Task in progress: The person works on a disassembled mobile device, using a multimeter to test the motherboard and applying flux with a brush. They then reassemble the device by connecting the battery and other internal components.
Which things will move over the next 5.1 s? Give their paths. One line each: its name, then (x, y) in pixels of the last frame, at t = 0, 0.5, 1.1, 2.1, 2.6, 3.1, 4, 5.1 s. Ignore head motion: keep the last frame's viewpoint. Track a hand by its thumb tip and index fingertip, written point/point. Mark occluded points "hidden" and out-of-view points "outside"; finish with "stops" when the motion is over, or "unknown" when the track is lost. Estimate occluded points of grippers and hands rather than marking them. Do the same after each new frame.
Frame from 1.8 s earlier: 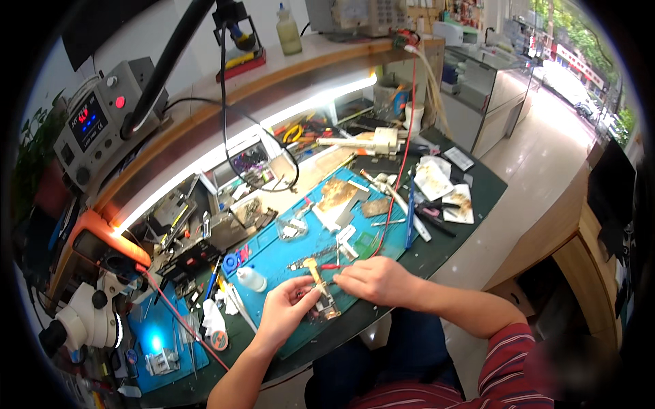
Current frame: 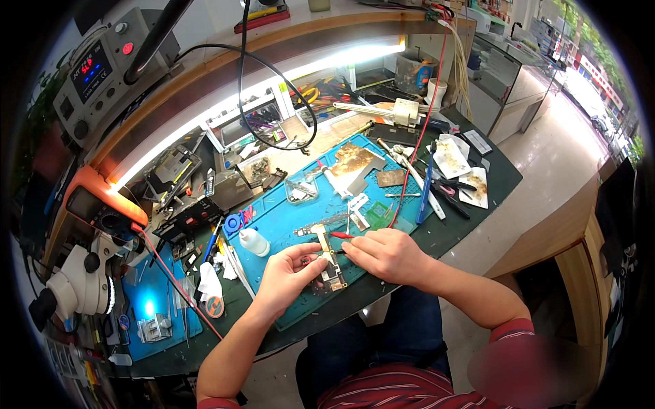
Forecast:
right hand: (356, 256)/(348, 246) (358, 257)/(347, 247) (340, 219)/(336, 205) (332, 223)/(332, 215) (334, 222)/(333, 215) (334, 222)/(332, 216) (349, 221)/(347, 206) (354, 245)/(350, 229)

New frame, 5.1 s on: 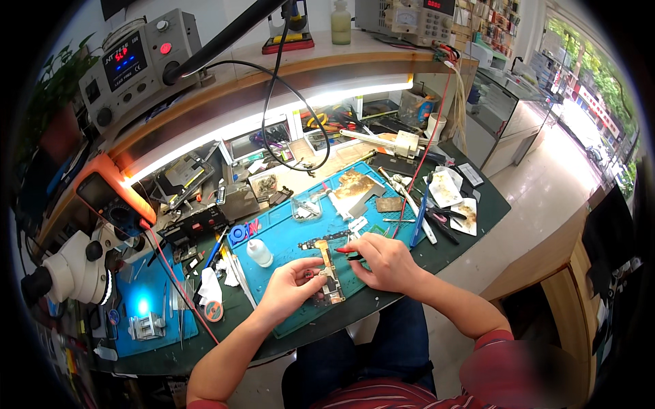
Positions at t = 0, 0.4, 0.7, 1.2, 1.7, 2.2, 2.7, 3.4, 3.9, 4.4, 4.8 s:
copper and black motherboard: (327, 266) (319, 271) (304, 277) (253, 310) (301, 326) (360, 306) (344, 312) (387, 306) (374, 285) (362, 294) (352, 298)
red and black power clip leads: (349, 254) (349, 254) (349, 255) (352, 245) (367, 262) stops
small white squeeze bottle: (260, 254) (260, 254) (260, 254) (260, 254) (260, 254) (209, 277) (120, 335) (117, 342) stops
open tablet chassis with battery: (186, 175) (186, 175) (186, 175) (186, 175) (186, 175) (186, 175) (186, 175) (189, 177) (189, 179) (181, 182) (203, 182)
left hand: (324, 279)/(325, 262) (329, 279)/(329, 262) (332, 280)/(331, 262) (336, 277)/(333, 251) (323, 261)/(300, 231) (220, 272)/(196, 253) (127, 333)/(101, 331) (206, 180)/(201, 167) (192, 172)/(191, 170) (204, 191)/(196, 198) (229, 200)/(224, 201)
right hand: (352, 263)/(349, 248) (349, 258)/(350, 250) (353, 258)/(355, 252) (379, 249)/(373, 205) (382, 224)/(381, 234) (412, 208)/(412, 222) (390, 224)/(385, 233) (388, 245)/(384, 255) (369, 246)/(363, 245) (364, 248)/(363, 241) (370, 247)/(369, 240)

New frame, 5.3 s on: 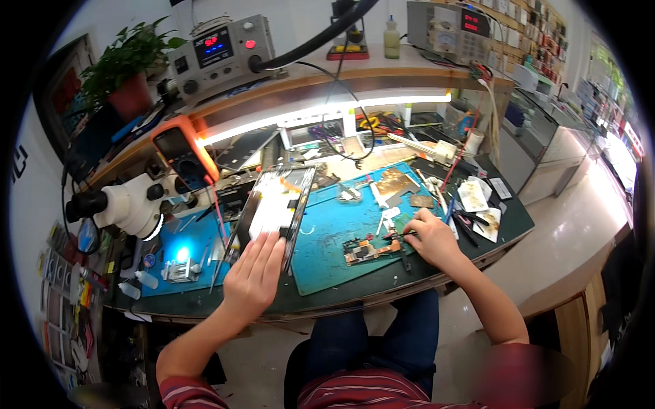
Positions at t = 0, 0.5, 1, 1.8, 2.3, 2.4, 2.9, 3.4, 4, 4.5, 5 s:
copper and black motherboard: (377, 249) (380, 233) (380, 233) (380, 233) (380, 233) (380, 233) (380, 233) (381, 234) (378, 232) (395, 196) (324, 215)
red and black power clip leads: (395, 236) (406, 209) (390, 208) (406, 207) (398, 216) stops
open tablet chassis with battery: (272, 215) (304, 267) (329, 267) (340, 261) (335, 270) (331, 270) (329, 271) (341, 261) (326, 255) (341, 268) (354, 269)
long blue hand tool: (449, 210) (449, 210) (449, 210) (449, 210) (449, 210) (449, 210) (462, 215) (471, 203) stops
left hand: (279, 256)/(278, 240) (314, 307)/(316, 291) (352, 304)/(359, 285) (350, 310)/(339, 279) (297, 299)/(301, 284) (291, 299)/(297, 287) (318, 325)/(317, 307) (334, 315)/(330, 300) (304, 295)/(287, 280) (348, 323)/(340, 313) (307, 255)/(304, 233)
right hand: (406, 238)/(408, 232) (417, 212)/(421, 210) (399, 224)/(410, 214) (429, 191)/(437, 193) (441, 212)/(449, 213) (442, 216)/(450, 217) (460, 233)/(464, 218) (417, 236)/(427, 228) (418, 242)/(421, 229) (448, 185)/(444, 191) (384, 202)/(380, 211)

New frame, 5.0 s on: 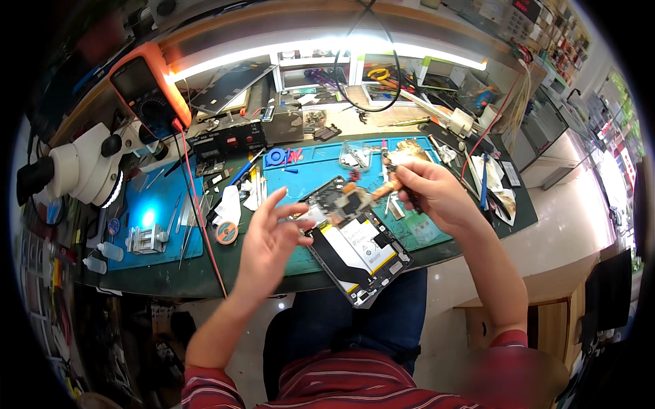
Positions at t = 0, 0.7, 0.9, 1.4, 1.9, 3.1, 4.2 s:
copper and black motherboard: (366, 199) (321, 194) (316, 197) (305, 197) (300, 194) (297, 190) (297, 184)
left hand: (300, 229)/(295, 198) (293, 210)/(295, 194) (290, 215)/(295, 198) (290, 215)/(294, 197) (299, 239)/(296, 200) (302, 243)/(303, 216) (304, 244)/(302, 227)
right hand: (398, 168)/(391, 178) (355, 198)/(353, 179) (355, 201)/(355, 185) (359, 201)/(358, 184) (362, 205)/(358, 186) (368, 213)/(357, 195) (367, 210)/(357, 196)

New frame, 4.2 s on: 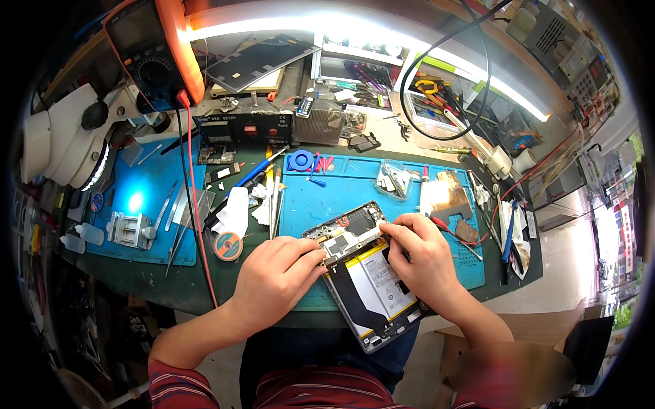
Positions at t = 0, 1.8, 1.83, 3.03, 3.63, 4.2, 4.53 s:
copper and black motherboard: (353, 240) (352, 240) (351, 239) (353, 240) (345, 244) (336, 243) (336, 242)
left hand: (318, 271)/(320, 254) (315, 269)/(320, 252) (314, 269)/(320, 252) (314, 274)/(319, 250) (312, 286)/(329, 248) stops
right hand: (393, 244)/(386, 227) (388, 243)/(384, 227) (388, 244)/(384, 227) (394, 257)/(388, 238) (374, 259)/(365, 221) (360, 260)/(343, 228) (363, 259)/(342, 231)

